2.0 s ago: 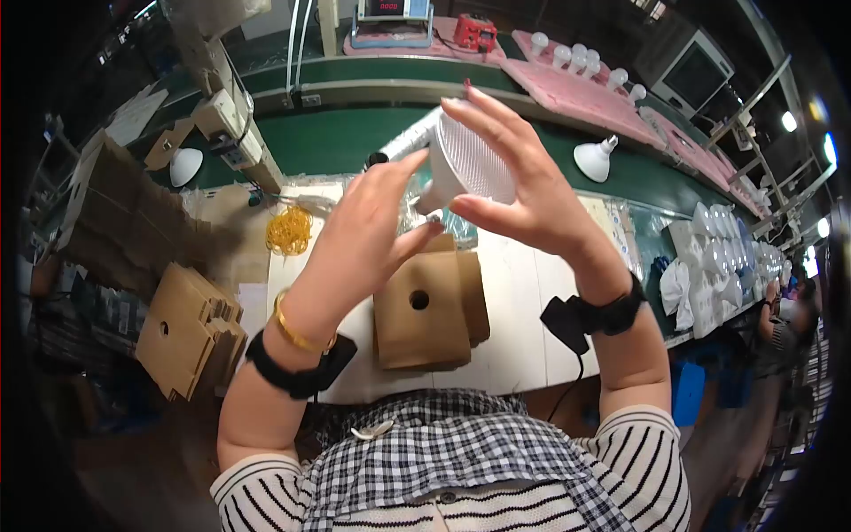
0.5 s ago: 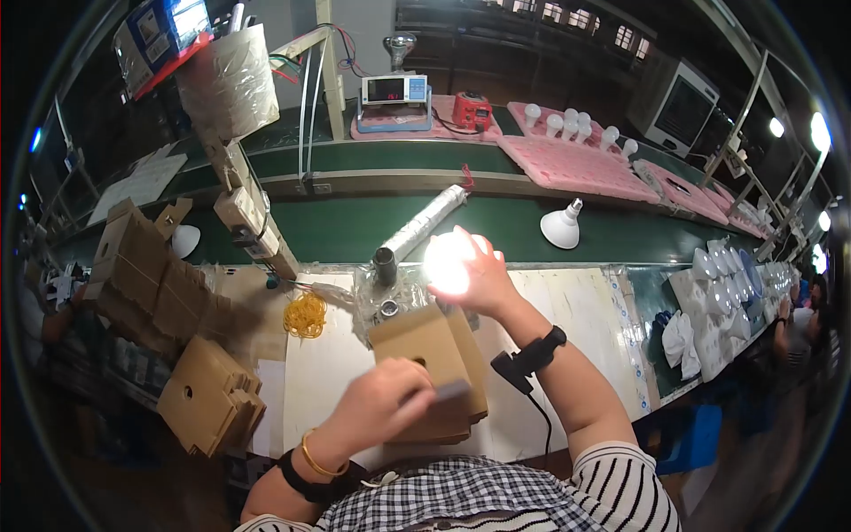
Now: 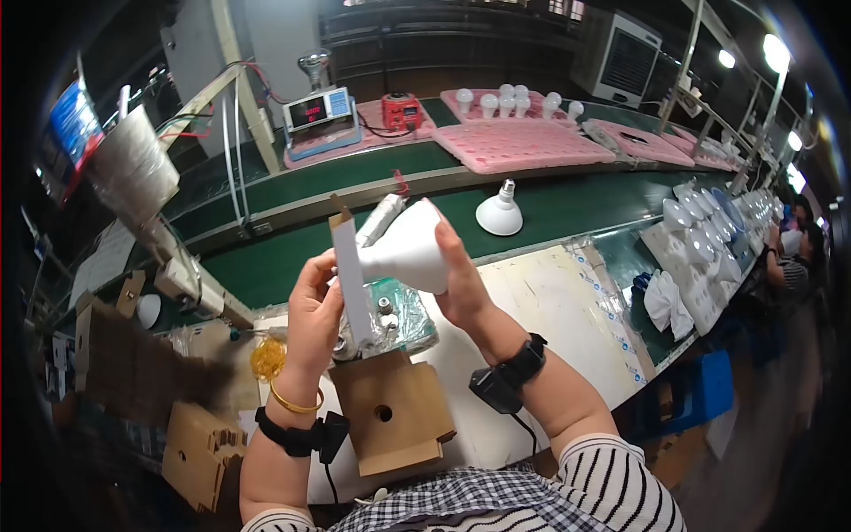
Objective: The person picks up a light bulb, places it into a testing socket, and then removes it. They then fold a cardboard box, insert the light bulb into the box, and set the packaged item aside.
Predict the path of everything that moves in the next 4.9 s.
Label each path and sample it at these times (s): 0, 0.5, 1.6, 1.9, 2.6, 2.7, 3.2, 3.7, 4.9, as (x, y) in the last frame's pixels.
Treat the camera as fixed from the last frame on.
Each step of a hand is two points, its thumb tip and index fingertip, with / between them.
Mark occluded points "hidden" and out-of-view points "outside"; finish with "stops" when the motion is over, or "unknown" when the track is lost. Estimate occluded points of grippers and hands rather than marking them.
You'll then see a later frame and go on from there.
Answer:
white reflector light bulb: (407, 250) (289, 262) (211, 304) stops
white reflector light bulb: (500, 213) (485, 216) (372, 297) (369, 296) (373, 295) (372, 296) (395, 304) (356, 312) (180, 346)
brown cardboard insert with hole: (348, 273) (264, 236) (188, 285) stops
brown cardboard insert with hole: (387, 414) (387, 414) (387, 414) (387, 414) (376, 414) (375, 416) (264, 346) (249, 324) (153, 331)
left hand: (339, 269)/(345, 259) (274, 243)/(274, 231) (401, 451)/(389, 436) (411, 469)/(396, 443) (403, 454)/(396, 447) (401, 448)/(394, 444) (269, 334)/(277, 319) (296, 308)/(329, 274) (269, 367)/(265, 356)
right hand: (440, 224)/(416, 206) (488, 197)/(488, 182) (370, 325)/(356, 273) (368, 323)/(360, 272) (370, 323)/(356, 274) (370, 323)/(357, 273) (443, 278)/(454, 213) (461, 253)/(420, 227) (475, 286)/(479, 268)

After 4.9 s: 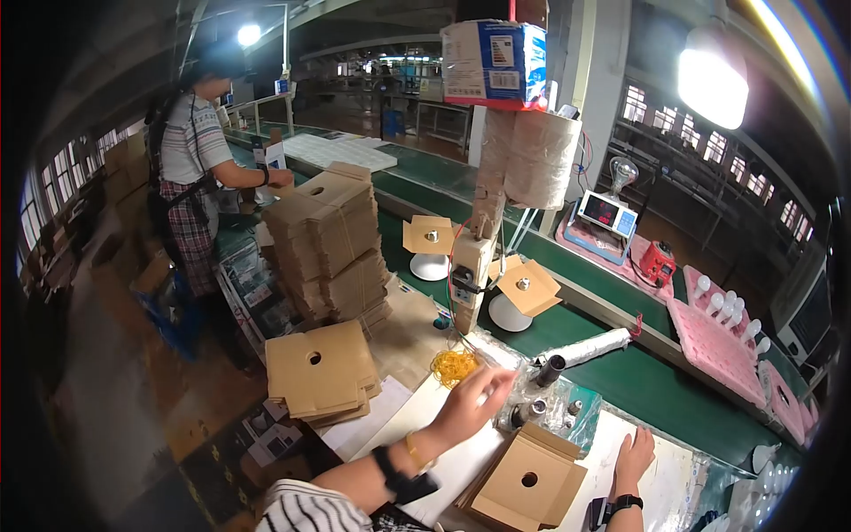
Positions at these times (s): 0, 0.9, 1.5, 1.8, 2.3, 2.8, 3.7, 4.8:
left hand: (506, 387)/(508, 377) (433, 472)/(421, 474) stops

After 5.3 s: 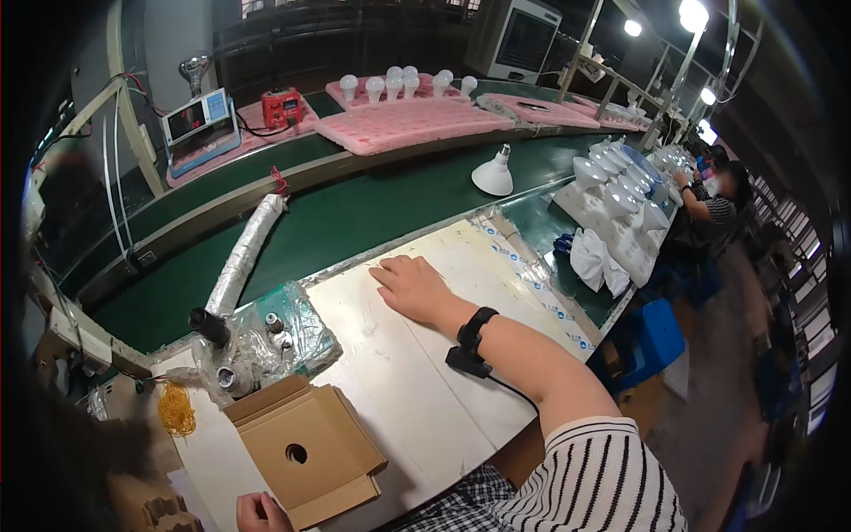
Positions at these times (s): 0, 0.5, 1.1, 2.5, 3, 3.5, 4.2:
white reflector light bulb: (493, 174) (493, 174) (378, 187) (236, 316) (234, 317) (238, 311) (298, 373)
brown cardboard insert with hole: (298, 454) (298, 454) (298, 454) (298, 454) (298, 454) (299, 451) (182, 402)
left hand: (266, 497)/(267, 502) (261, 486)/(263, 496) (218, 484)/(225, 487) (354, 519)/(327, 494) (348, 517)/(329, 491) (345, 503)/(331, 489) (193, 466)/(204, 438)
right hand: (385, 288)/(382, 268) (490, 152)/(492, 132) (430, 172)/(424, 160) (252, 348)/(223, 288) (247, 350)/(216, 293) (250, 346)/(217, 291) (380, 329)/(340, 222)

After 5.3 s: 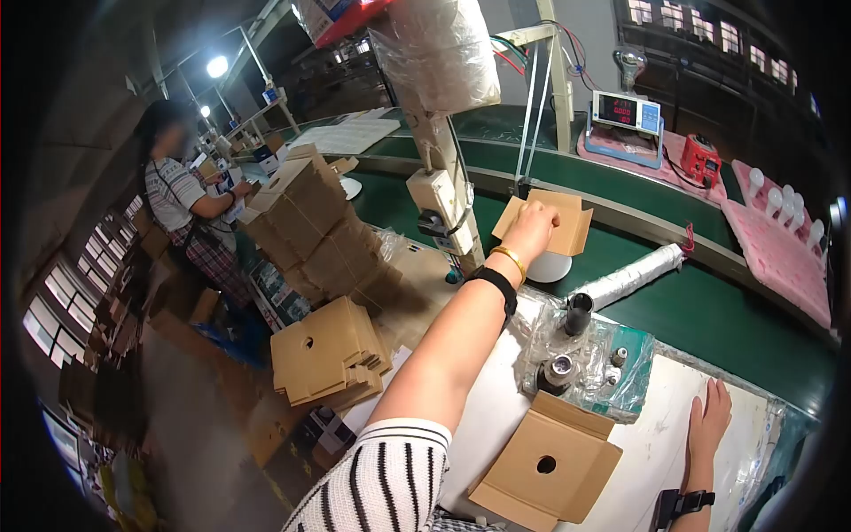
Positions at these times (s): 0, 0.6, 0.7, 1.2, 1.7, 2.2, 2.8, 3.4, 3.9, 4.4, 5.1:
white reflector light bulb: (548, 263) (459, 284) stops
brown cardboard insert with hole: (545, 221) (463, 244) stops
left hand: (551, 226)/(555, 224) (481, 402)/(474, 399) (451, 421)/(443, 422) (437, 429)/(427, 431) stops

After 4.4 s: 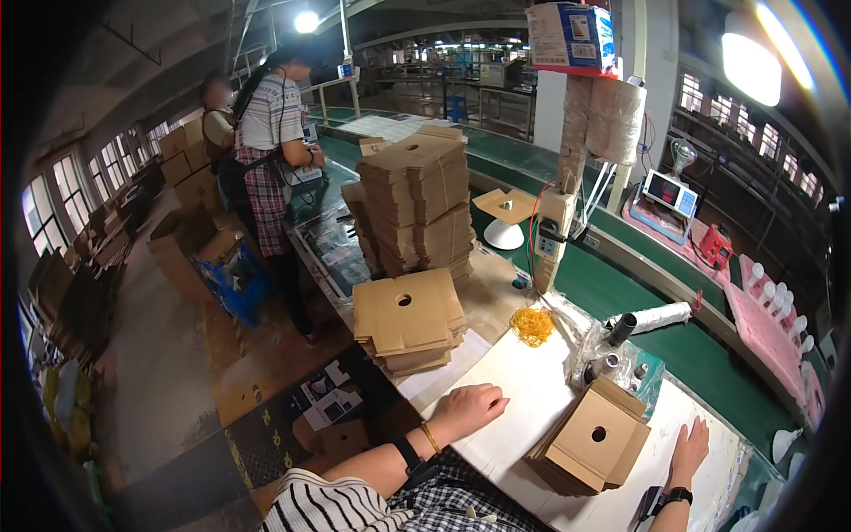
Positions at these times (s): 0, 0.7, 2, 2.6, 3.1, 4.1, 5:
left hand: (505, 402)/(492, 405) (505, 402)/(492, 405) (505, 401)/(490, 405) (505, 401)/(491, 404) (505, 403)/(490, 406) (505, 403)/(492, 406) (521, 393)/(508, 397)
right hand: (685, 431)/(699, 421) (688, 432)/(699, 420) (687, 431)/(699, 422) (688, 433)/(699, 423) (688, 433)/(700, 424) (687, 434)/(700, 424) (743, 407)/(757, 386)

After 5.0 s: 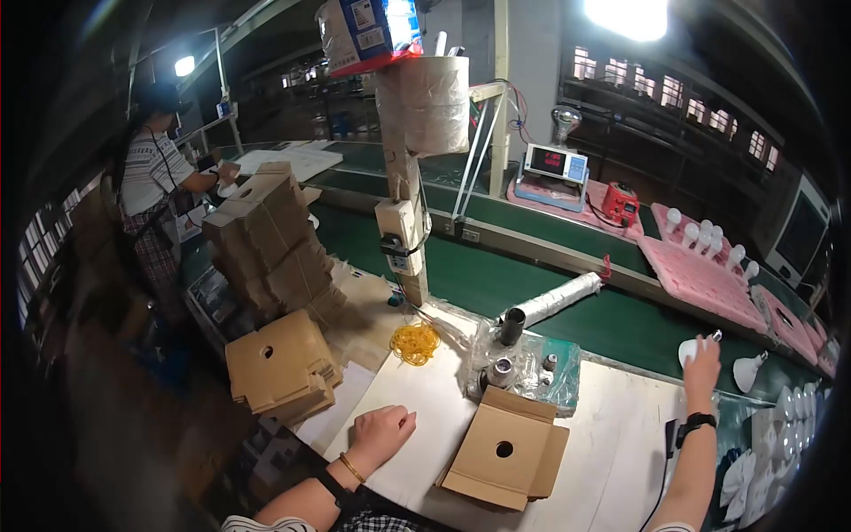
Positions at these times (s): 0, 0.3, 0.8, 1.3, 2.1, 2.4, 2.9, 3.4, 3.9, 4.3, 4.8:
white reflector light bulb: (693, 352) (690, 357) (619, 308) (576, 386) (565, 344) (570, 344) (584, 350) (657, 344) (494, 280) (495, 284) (497, 295)
white reflector light bulb: (747, 371) (747, 371) (747, 371) (747, 371) (747, 371) (747, 371) (747, 371) (747, 371) (747, 371) (686, 288) (608, 362)
brown cardboard insert with hole: (504, 450) (504, 450) (504, 450) (504, 450) (504, 450) (507, 448) (517, 437) (584, 338) (482, 248) (460, 242) (460, 242)
left hand: (413, 419)/(402, 425) (413, 416)/(400, 426) (500, 386)/(500, 349) (558, 420)/(564, 381) (497, 508)/(499, 486) (504, 490)/(505, 480) (509, 461)/(507, 450) (570, 329)/(589, 326) (485, 250)/(487, 248) (550, 281)/(553, 271) (568, 389)/(572, 347)
right hand: (690, 361)/(702, 337) (706, 337)/(710, 326) (646, 353)/(642, 339) (565, 432)/(586, 333) (545, 370)/(557, 322) (548, 367)/(562, 319) (569, 365)/(591, 316) (681, 339)/(655, 305) (709, 331)/(719, 315) (687, 320)/(682, 313) (580, 389)/(589, 298)

